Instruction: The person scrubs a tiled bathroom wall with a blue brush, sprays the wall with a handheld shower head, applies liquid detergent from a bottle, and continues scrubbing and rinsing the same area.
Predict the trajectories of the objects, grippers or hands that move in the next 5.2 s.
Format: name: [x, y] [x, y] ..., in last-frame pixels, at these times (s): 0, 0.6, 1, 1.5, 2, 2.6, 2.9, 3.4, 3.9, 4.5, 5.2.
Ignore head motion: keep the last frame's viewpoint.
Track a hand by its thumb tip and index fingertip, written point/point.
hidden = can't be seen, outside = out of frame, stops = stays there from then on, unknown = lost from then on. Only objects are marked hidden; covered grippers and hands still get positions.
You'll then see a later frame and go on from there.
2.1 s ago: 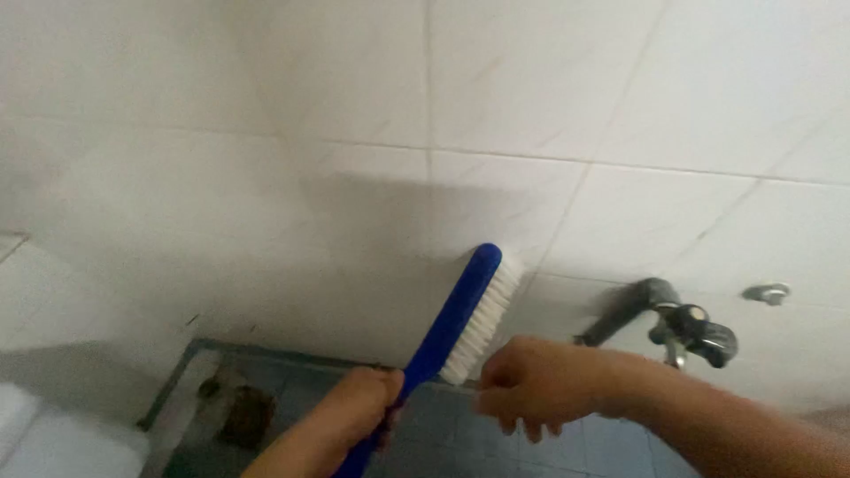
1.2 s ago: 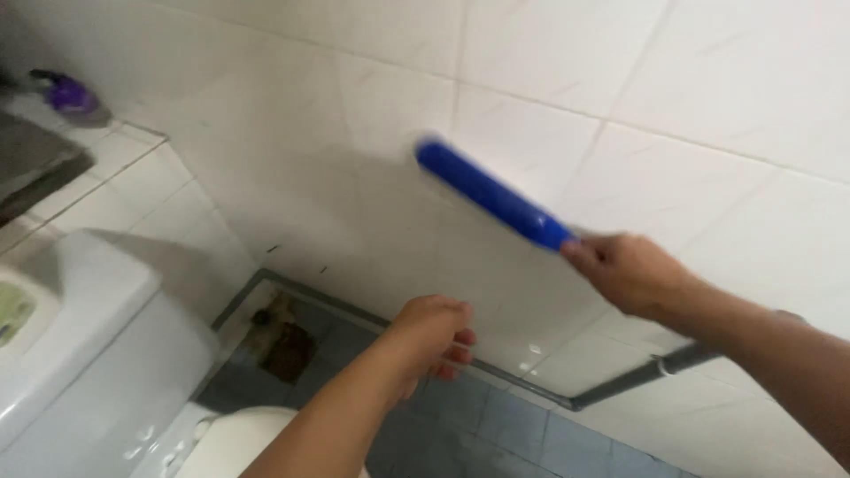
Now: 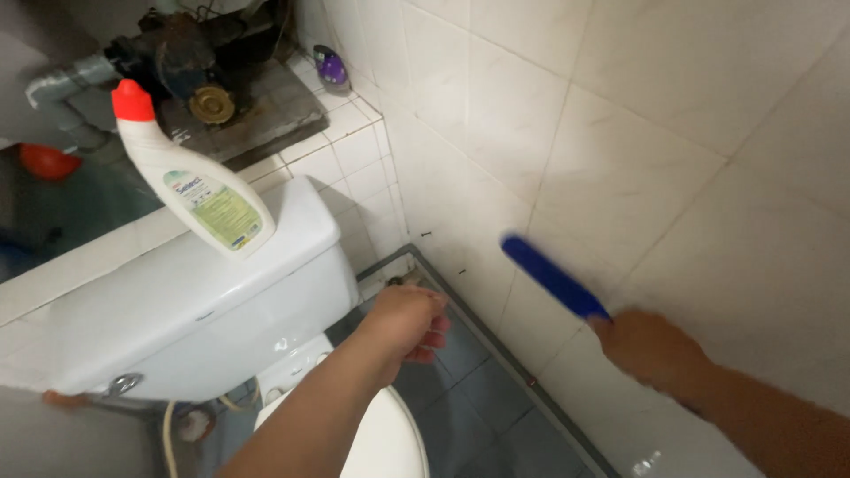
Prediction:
blue scrub brush with white bristles: [587, 307] [632, 336] outside outside outside [760, 146] [608, 308] [559, 306] [506, 214] [530, 228] [657, 385]
left hand: [439, 298]/[446, 304] [488, 258]/[493, 268] [521, 232]/[525, 243] [566, 255]/[567, 266] [576, 283]/[573, 292] [488, 217]/[495, 221] [440, 206]/[448, 214] [419, 216]/[425, 229] [412, 224]/[416, 235] [420, 238]/[425, 249] [471, 264]/[477, 273]
right hand: [591, 317]/[617, 356] [645, 340]/[666, 368] outside outside outside [746, 213]/[758, 272] [607, 322]/[635, 362] [558, 311]/[587, 346] [506, 217]/[527, 245] [531, 241]/[555, 279] [666, 393]/[694, 435]

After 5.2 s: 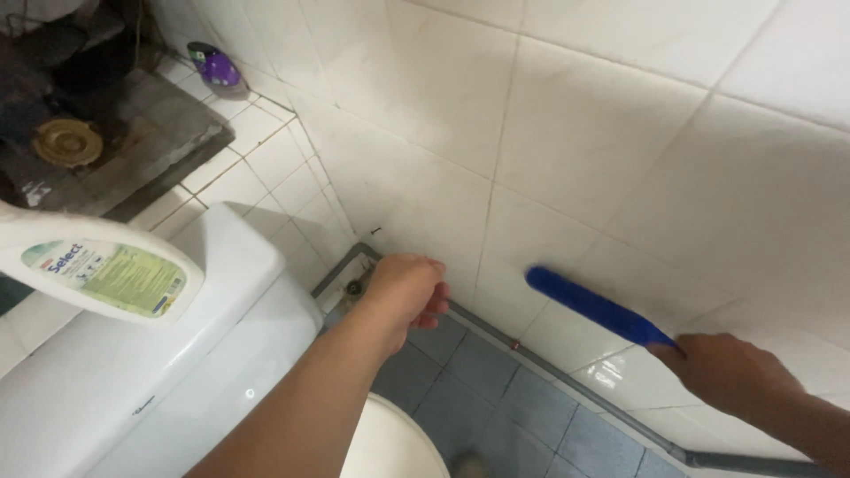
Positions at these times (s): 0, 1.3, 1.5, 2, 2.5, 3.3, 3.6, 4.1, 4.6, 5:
blue scrub brush with white bristles: [641, 332] [570, 195] [518, 171] [478, 23] [547, 23] [684, 237] outside outside [756, 265] [652, 261]
left hand: [439, 267]/[446, 274] [438, 246]/[444, 259] [408, 239]/[415, 249] [359, 237]/[369, 248] [374, 210]/[383, 219] [466, 257]/[471, 263] [509, 275]/[513, 277] [551, 274]/[557, 276] [525, 257]/[533, 254] [449, 215]/[460, 216]
right hand: [653, 338]/[685, 368] [587, 217]/[611, 239] [528, 194]/[555, 226] [484, 66]/[527, 119] [569, 68]/[598, 118] [703, 273]/[709, 264] outside outside [791, 300]/[793, 282] [667, 283]/[693, 307]

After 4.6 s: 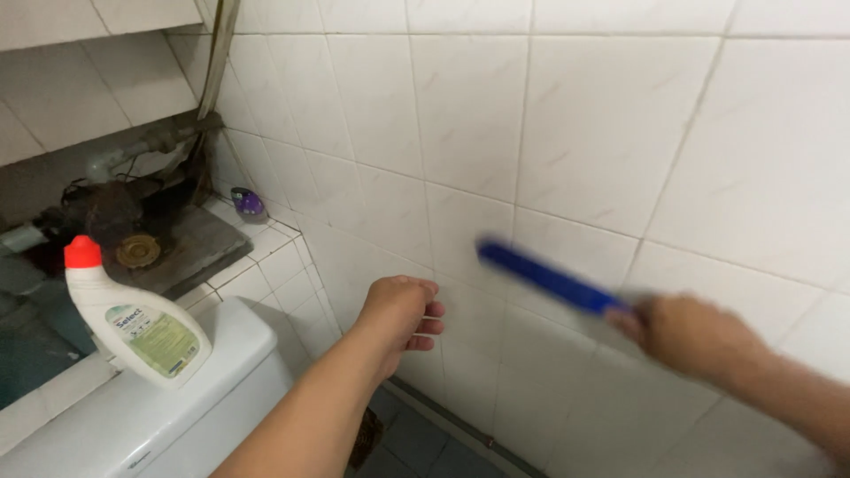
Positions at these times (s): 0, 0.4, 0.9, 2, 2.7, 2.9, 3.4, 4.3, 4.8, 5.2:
blue scrub brush with white bristles: [595, 301] [538, 308] [429, 206] [388, 202] [416, 382] [353, 455] outside outside outside outside
left hand: [428, 289]/[438, 291] [387, 270]/[398, 274] [333, 262]/[345, 269] [253, 338]/[262, 342] outside outside unknown
right hand: [610, 319]/[628, 315] [545, 319]/[574, 341] [433, 218]/[461, 243] [394, 214]/[424, 240] [426, 388]/[458, 416] [371, 461]/outside outside outside outside outside

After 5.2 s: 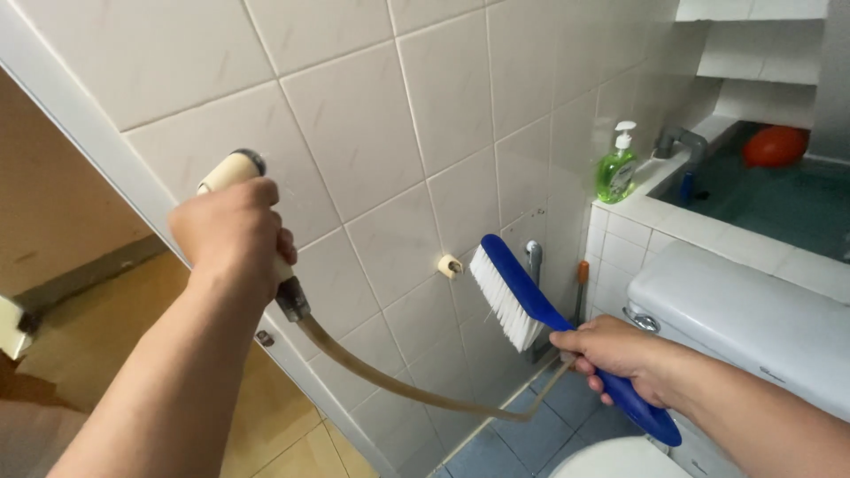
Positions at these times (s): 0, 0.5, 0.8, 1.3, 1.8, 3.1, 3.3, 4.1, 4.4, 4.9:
blue scrub brush with white bristles: [550, 316] [569, 318] [581, 334] [589, 362] [574, 370] [552, 251] [567, 231] [566, 186] [561, 214] [550, 273]
cream handheld shower head with hose: [232, 193] [215, 89] [271, 78] [367, 216] [351, 271] outside outside [289, 38] [331, 115] [335, 211]
left hand: [272, 190]/[261, 202] [256, 97]/[242, 101] [303, 84]/[295, 92] [384, 219]/[377, 231] [365, 277]/[363, 282] [270, 2]/[263, 16] [313, 5]/[306, 19] [320, 45]/[316, 60] [346, 122]/[343, 136] [349, 215]/[344, 226]
right hand: [552, 336]/[572, 358] [569, 336]/[582, 358] [584, 357]/[602, 382] [587, 382]/[608, 404] [568, 389]/[586, 406] [567, 243]/[569, 280] [579, 235]/[582, 263] [575, 193]/[579, 218] [570, 222]/[573, 246] [557, 281]/[562, 305]

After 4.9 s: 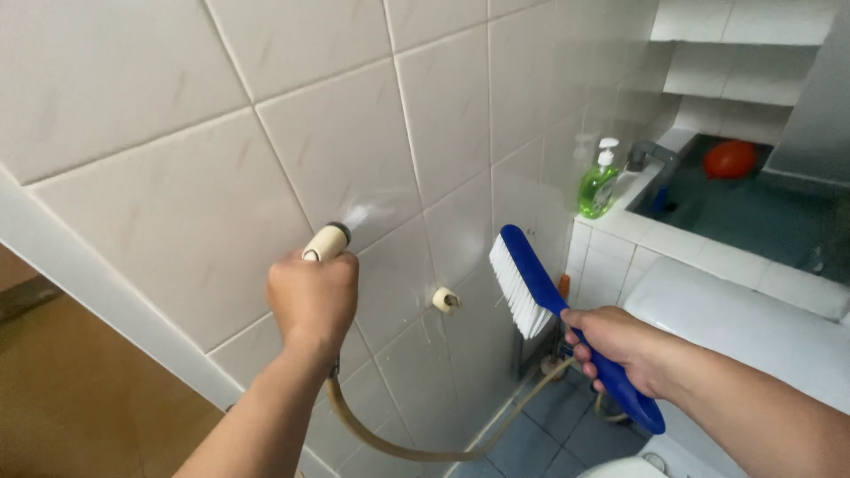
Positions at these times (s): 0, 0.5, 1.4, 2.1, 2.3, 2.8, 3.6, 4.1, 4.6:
blue scrub brush with white bristles: [558, 307] [554, 266] [579, 289] [602, 359] [598, 362] [788, 361] outside outside [824, 245]
cream handheld shower head with hose: [324, 255] [256, 93] [380, 240] [434, 247] [448, 258] stops
white detergent bottle with green label: outside outside outside outside outside outside outside outside [660, 360]
red bottle cap: hidden hidden hidden hidden outside outside outside outside [745, 282]
left hand: [338, 257]/[330, 268] [292, 99]/[289, 124] [396, 260]/[382, 245] [452, 265]/[448, 251] [466, 271]/[437, 259] [595, 269]/[565, 257] outside outside [651, 366]/[635, 297]
right hand: [565, 315]/[575, 342] [561, 274]/[570, 297] [586, 299]/[597, 325] [610, 371]/[618, 401] [604, 375]/[617, 406] [776, 414]/[788, 444] outside outside [733, 271]/[736, 287]

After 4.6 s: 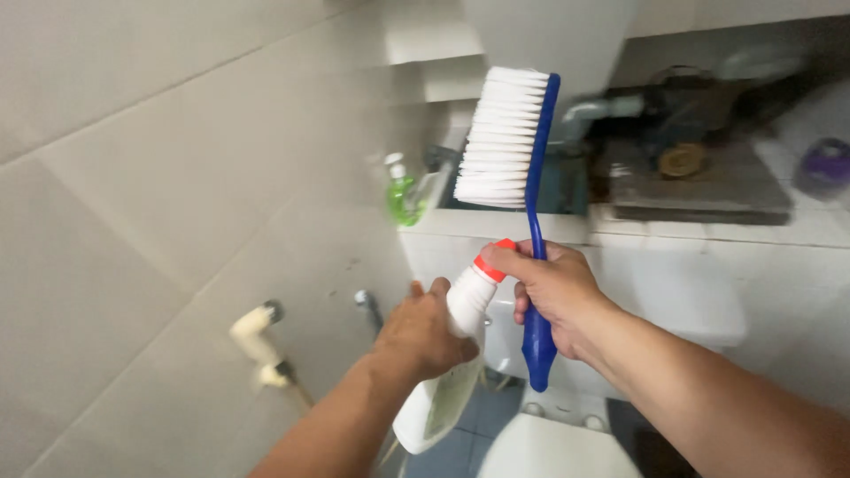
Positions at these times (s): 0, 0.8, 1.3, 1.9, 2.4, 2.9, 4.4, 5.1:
blue scrub brush with white bristles: [531, 212] [361, 229] [318, 219] [274, 186] [266, 166] [271, 170] [272, 171] [269, 164]
white detergent bottle with green label: [446, 361] outside outside outside outside outside outside outside
red bottle cap: [495, 260] [319, 289] [292, 283] [252, 248] [245, 230] [253, 235] [254, 237] [254, 229]
left hand: [470, 353]/[442, 297] [215, 416]/[241, 397] outside outside outside outside outside outside
right hand: [487, 254]/[497, 263] [334, 277]/[348, 270] [295, 277]/[302, 266] [250, 247]/[259, 241] [241, 230]/[254, 222] [250, 237]/[260, 231] [252, 239]/[263, 231] [254, 232]/[259, 226]

